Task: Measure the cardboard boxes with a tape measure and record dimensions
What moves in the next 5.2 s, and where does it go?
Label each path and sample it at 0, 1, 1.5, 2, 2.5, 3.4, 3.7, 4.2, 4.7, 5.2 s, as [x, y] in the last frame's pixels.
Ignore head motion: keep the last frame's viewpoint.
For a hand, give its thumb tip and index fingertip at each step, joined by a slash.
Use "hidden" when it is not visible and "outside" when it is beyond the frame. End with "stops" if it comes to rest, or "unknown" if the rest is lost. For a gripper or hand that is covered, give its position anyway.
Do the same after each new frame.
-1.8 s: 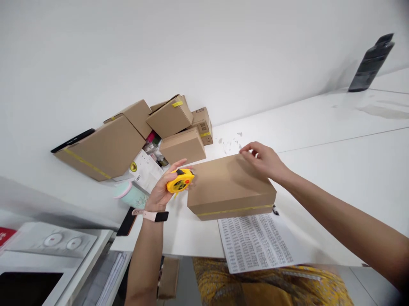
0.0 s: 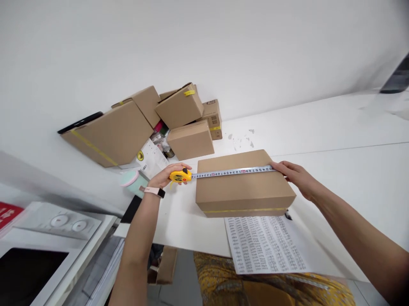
cardboard box with yellow tape strip: [243, 184] [243, 184] [243, 184] [243, 184] [243, 184] [243, 184] [243, 184] [240, 177] [233, 159] [237, 156]
yellow tape measure: [181, 176] [183, 179] [183, 186] [276, 259] [275, 253] [264, 257] [196, 242] [189, 203] [244, 219] [256, 228]
left hand: [184, 168]/[191, 169] [187, 169]/[194, 172] [189, 185]/[198, 178] [267, 245]/[266, 230] [259, 229]/[266, 226] [248, 240]/[251, 227] [191, 235]/[187, 222] [180, 196]/[186, 190] [238, 201]/[237, 198] [252, 212]/[247, 208]
right hand: [271, 162]/[278, 174] [270, 163]/[268, 171] [275, 158]/[283, 169] [236, 146]/[247, 151] [237, 152]/[242, 154] [253, 131]/[251, 140] [304, 164]/[292, 172] [273, 159]/[269, 151] [252, 132]/[248, 130] [251, 134]/[237, 126]

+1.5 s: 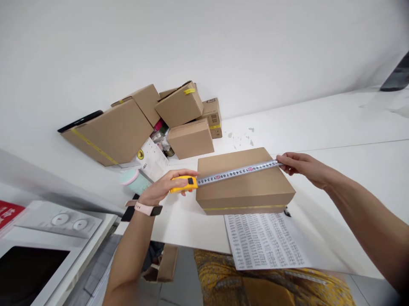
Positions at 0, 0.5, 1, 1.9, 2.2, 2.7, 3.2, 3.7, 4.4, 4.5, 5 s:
cardboard box with yellow tape strip: [243, 182] [243, 182] [243, 182] [243, 182] [243, 182] [241, 175] [233, 156] [238, 153] stops
yellow tape measure: [183, 184] [277, 254] [275, 249] [264, 252] [196, 239] [189, 200] [244, 215] [256, 224] [262, 228] stops
left hand: [190, 183]/[199, 176] [268, 241]/[266, 226] [259, 226]/[266, 222] [249, 236]/[252, 224] [192, 231]/[188, 219] [180, 193]/[186, 187] [238, 198]/[238, 195] [253, 208]/[247, 205] [258, 213]/[252, 209] [261, 215]/[253, 209] [262, 217]/[254, 210]
right hand: [276, 155]/[283, 166] [236, 144]/[247, 149] [237, 150]/[243, 152] [253, 128]/[251, 138] [304, 161]/[293, 169] [274, 156]/[270, 149] [253, 130]/[248, 127] [252, 131]/[238, 124] [234, 131]/[239, 136] stops

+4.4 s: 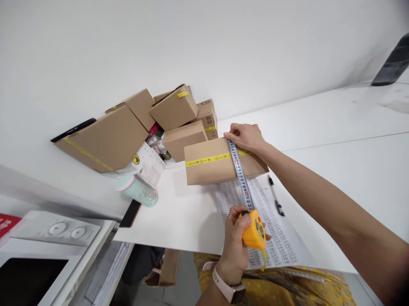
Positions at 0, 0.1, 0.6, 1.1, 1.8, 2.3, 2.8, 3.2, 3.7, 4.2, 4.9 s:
yellow tape measure: [254, 230] [254, 230] [253, 229] [249, 223] [257, 232] [223, 202] [220, 197] [212, 196] stops
black and white pen: [275, 196] [275, 196] [275, 196] [275, 196] [275, 196] [280, 193] [299, 174] [295, 180] [292, 174] [288, 173] [287, 173]
left hand: [249, 215]/[245, 211] [251, 217]/[246, 211] [253, 219]/[247, 211] [252, 215]/[244, 206] [266, 240]/[238, 195] [224, 202]/[223, 181] [220, 197]/[223, 182] [246, 188]/[252, 185] [257, 183]/[262, 183] [257, 183]/[263, 183] [257, 184]/[259, 177]
right hand: [226, 133]/[231, 138] [225, 133]/[232, 137] [225, 134]/[233, 136] [228, 126]/[232, 129] [253, 207]/[253, 211] [276, 186]/[277, 185] [285, 176]/[281, 173] [282, 171]/[273, 174] [265, 178]/[276, 183] [267, 180]/[277, 184] [265, 174]/[270, 176]

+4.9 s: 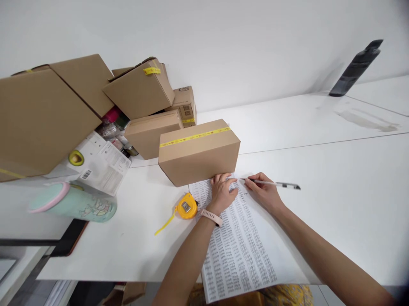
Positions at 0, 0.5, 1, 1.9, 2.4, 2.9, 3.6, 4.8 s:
black and white pen: [272, 183] [264, 171] stops

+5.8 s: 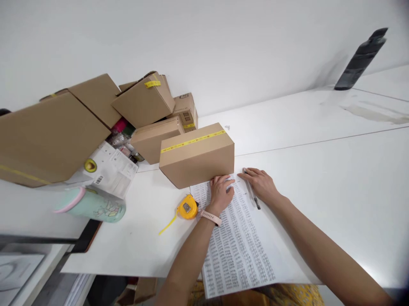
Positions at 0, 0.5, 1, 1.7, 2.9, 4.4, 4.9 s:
yellow tape measure: [187, 207] [190, 205] [182, 194] [167, 187] [199, 293] [142, 210] [141, 211]
left hand: [231, 186]/[236, 181] [200, 208]/[185, 191] [178, 197]/[180, 187] [162, 184]/[159, 173] outside/[196, 230] [139, 202]/[152, 197] [139, 202]/[152, 197]
right hand: [252, 178]/[239, 175] [255, 179]/[240, 171] [249, 171]/[240, 164] [243, 144]/[238, 138] [227, 256]/[227, 282] [236, 169]/[238, 166] [237, 169]/[239, 169]

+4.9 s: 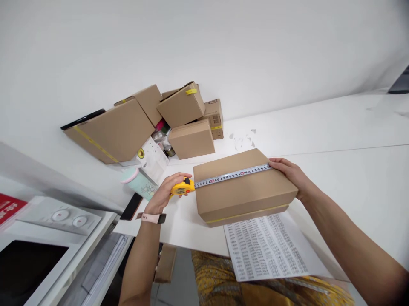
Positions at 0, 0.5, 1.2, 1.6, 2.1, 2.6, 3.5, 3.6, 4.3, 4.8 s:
cardboard box with yellow tape strip: [243, 187] [243, 187] [243, 187] [243, 187] [243, 187] [247, 185] [227, 161] stops
yellow tape measure: [183, 187] [188, 204] [299, 258] [288, 264] [256, 272] [198, 246] [242, 189] [241, 190] [250, 205] [250, 205]
left hand: [185, 177]/[192, 177] [194, 203]/[198, 186] [286, 243]/[286, 227] [277, 248]/[282, 230] [257, 278]/[253, 238] [191, 238]/[196, 219] [238, 169]/[251, 177] [237, 168]/[249, 177] [245, 183]/[257, 187] [246, 183]/[255, 187]
right hand: [268, 162]/[269, 163] [275, 146]/[279, 153] [230, 157]/[233, 158] [231, 157]/[233, 158] [250, 135]/[245, 139] [294, 170]/[277, 168] [241, 138]/[235, 130] [236, 134]/[230, 129] [229, 132]/[225, 140] [229, 132]/[225, 140]

